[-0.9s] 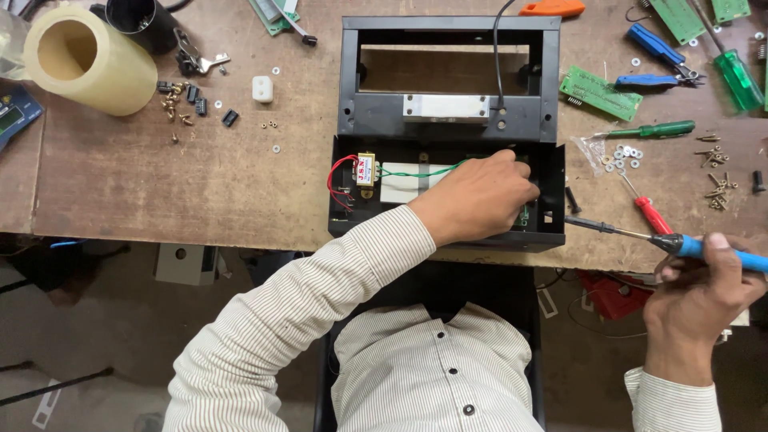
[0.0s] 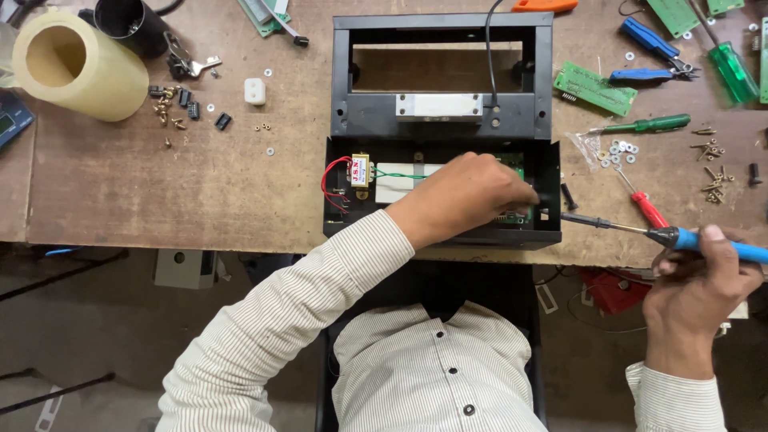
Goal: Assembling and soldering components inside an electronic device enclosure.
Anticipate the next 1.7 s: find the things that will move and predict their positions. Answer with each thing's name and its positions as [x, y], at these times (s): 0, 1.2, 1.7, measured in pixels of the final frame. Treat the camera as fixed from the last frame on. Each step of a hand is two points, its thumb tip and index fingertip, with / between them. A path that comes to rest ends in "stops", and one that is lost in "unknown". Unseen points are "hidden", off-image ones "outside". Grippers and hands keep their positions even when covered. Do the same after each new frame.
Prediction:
blue-handled soldering iron: [677, 239] [666, 235] [659, 228]
right hand: [710, 237]/[706, 246] [699, 230]/[694, 248] [690, 223]/[686, 247]

